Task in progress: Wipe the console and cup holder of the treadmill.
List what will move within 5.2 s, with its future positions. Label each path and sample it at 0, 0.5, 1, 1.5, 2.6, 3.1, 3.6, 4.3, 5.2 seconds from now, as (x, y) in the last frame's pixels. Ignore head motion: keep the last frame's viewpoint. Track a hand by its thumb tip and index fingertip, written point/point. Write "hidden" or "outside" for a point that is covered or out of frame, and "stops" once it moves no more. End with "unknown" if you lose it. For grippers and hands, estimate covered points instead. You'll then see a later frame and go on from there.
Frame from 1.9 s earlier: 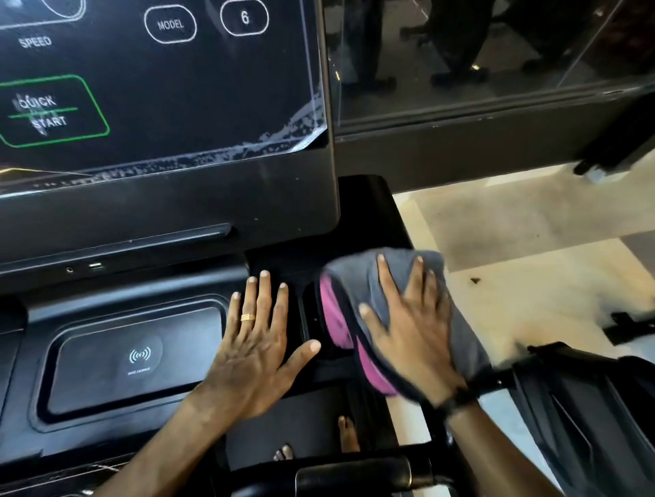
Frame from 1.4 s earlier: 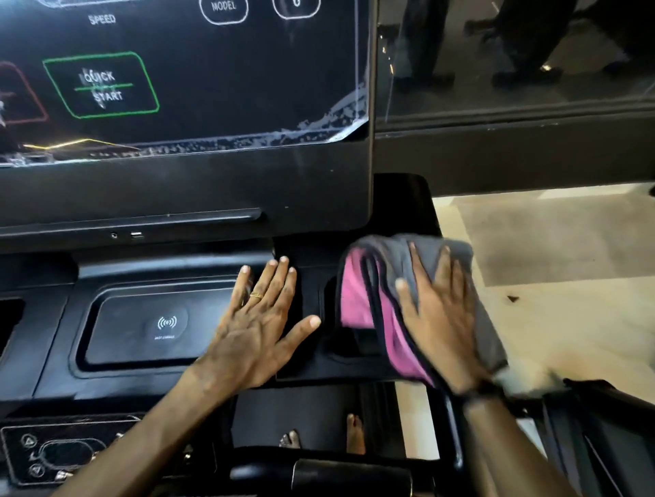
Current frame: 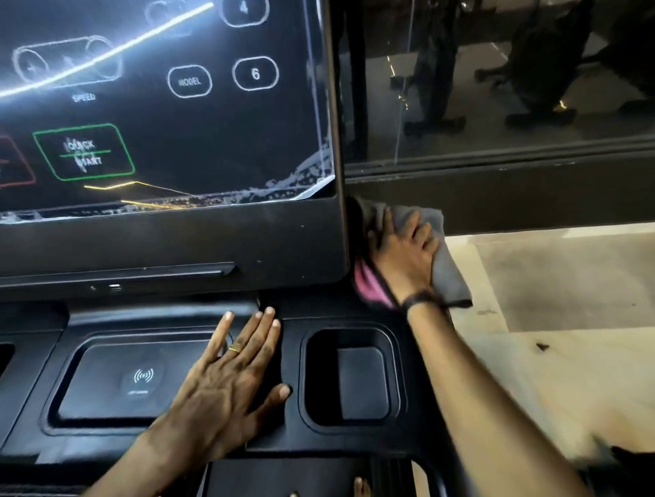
gray and pink microfiber cloth: (409, 251) (345, 306) (399, 257) (401, 256) (294, 418) (300, 400) (177, 459) outside outside
left hand: (286, 385)/(272, 327) (287, 386)/(272, 328) (284, 386)/(268, 330) (289, 384)/(265, 329) outside/(119, 432) outside/(74, 495) outside outside outside
right hand: (367, 250)/(382, 226) (287, 285)/(318, 265) (357, 252)/(364, 227) (403, 239)/(419, 222) (247, 399)/(273, 342) (305, 377)/(320, 360) (166, 455)/(204, 380) outside outside/(231, 457)

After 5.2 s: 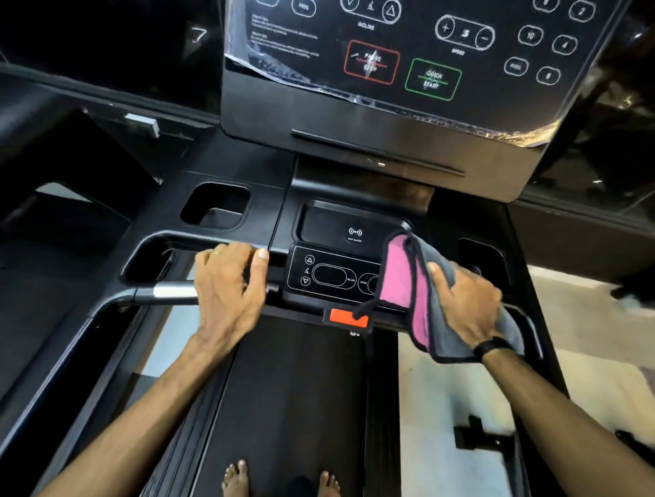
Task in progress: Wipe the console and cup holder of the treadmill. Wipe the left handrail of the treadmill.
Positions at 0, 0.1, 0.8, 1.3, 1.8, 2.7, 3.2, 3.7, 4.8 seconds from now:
gray and pink microfiber cloth: (442, 299) (460, 304) (513, 343) (594, 475) outside outside (233, 434) outside outside
left hand: (257, 250)/(252, 273) (256, 255)/(251, 277) (395, 286)/(392, 283) (583, 429)/(559, 405) outside outside/(536, 488) (175, 417)/(157, 393) outside unknown
right hand: (434, 266)/(446, 275) (465, 273)/(472, 281) (491, 313)/(529, 311) (555, 433)/(624, 414) outside outside (232, 418)/(261, 389) outside outside

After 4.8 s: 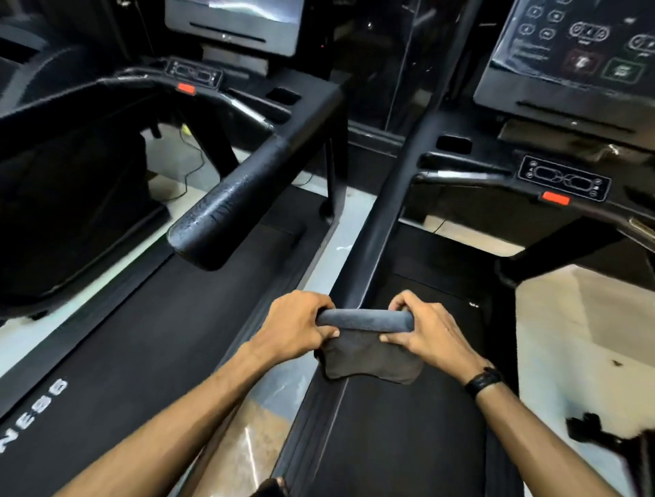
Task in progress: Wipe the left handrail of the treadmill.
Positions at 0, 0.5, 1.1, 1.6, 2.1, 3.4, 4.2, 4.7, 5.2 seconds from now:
gray and pink microfiber cloth: (368, 342) (352, 322) (331, 319) (336, 334) (336, 333) (304, 354) (312, 357) (309, 357) (320, 358)
left hand: (337, 326)/(330, 313) (329, 285)/(328, 274) (318, 315)/(319, 290) (312, 298)/(318, 280) (327, 292)/(311, 274) (288, 297)/(287, 289) (301, 297)/(301, 289) (301, 303)/(302, 285) (308, 310)/(301, 306)
right hand: (380, 338)/(394, 312) (369, 299)/(392, 277) (334, 308)/(371, 313) (375, 302)/(394, 303) (378, 308)/(380, 333) (365, 357)/(368, 369) (365, 366)/(370, 370) (356, 382)/(366, 373) (374, 372)/(380, 365)

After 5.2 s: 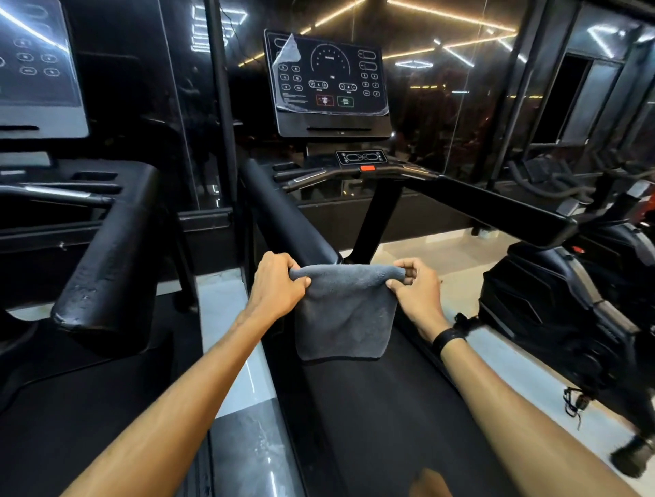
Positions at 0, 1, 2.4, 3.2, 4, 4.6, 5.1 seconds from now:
gray and pink microfiber cloth: (345, 310) (326, 280) (319, 293) (335, 241) (322, 250) (334, 229) (315, 234)
left hand: (306, 278)/(299, 277) (318, 234)/(315, 233) (324, 230)/(306, 217) (316, 225)/(299, 224) (309, 206)/(289, 205) (305, 210)/(284, 210) (311, 201)/(289, 198)
right hand: (389, 283)/(391, 268) (341, 248)/(327, 256) (318, 261)/(307, 267) (328, 222)/(323, 224) (317, 236)/(308, 247) (324, 217)/(317, 223) (315, 222)/(306, 227)

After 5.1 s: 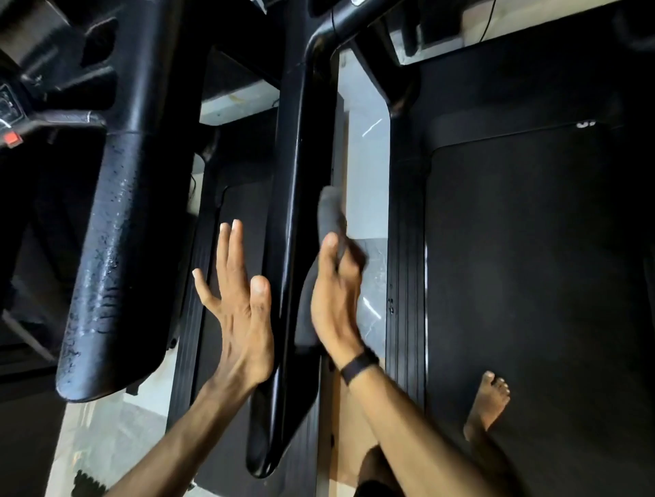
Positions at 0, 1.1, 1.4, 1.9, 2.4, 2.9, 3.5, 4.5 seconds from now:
gray and pink microfiber cloth: (325, 266) (325, 223) (337, 218) (316, 190) (334, 205) (331, 162) (336, 128) (333, 125)
left hand: (259, 271)/(238, 223) (261, 182)/(238, 154) (268, 173)/(240, 153) (262, 167)/(240, 146) (268, 127)/(240, 112) (271, 120)/(255, 111) (285, 131)/(268, 120) (272, 119)/(263, 118)
right hand: (333, 234)/(327, 220) (300, 193)/(330, 185) (332, 172)/(334, 182) (308, 152)/(332, 141) (346, 147)/(340, 167) (325, 119)/(336, 124) (304, 117)/(323, 104) (321, 137)/(328, 122)

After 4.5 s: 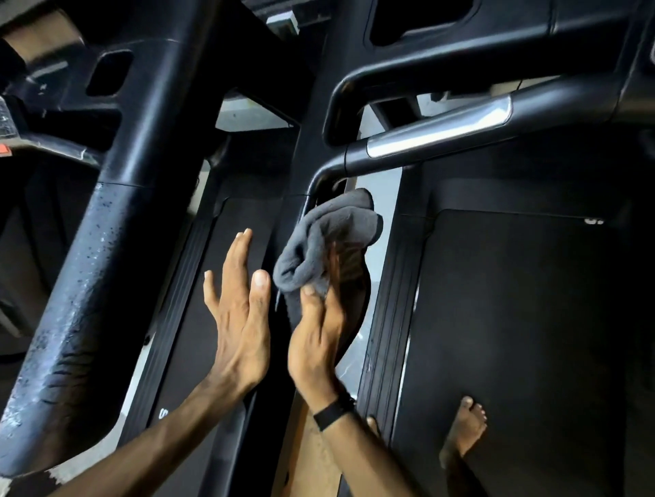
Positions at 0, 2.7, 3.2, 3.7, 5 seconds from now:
gray and pink microfiber cloth: (327, 261) hidden hidden outside hidden
left hand: (258, 274)/(254, 240) (357, 170)/(358, 109) (414, 122)/(412, 70) outside unknown

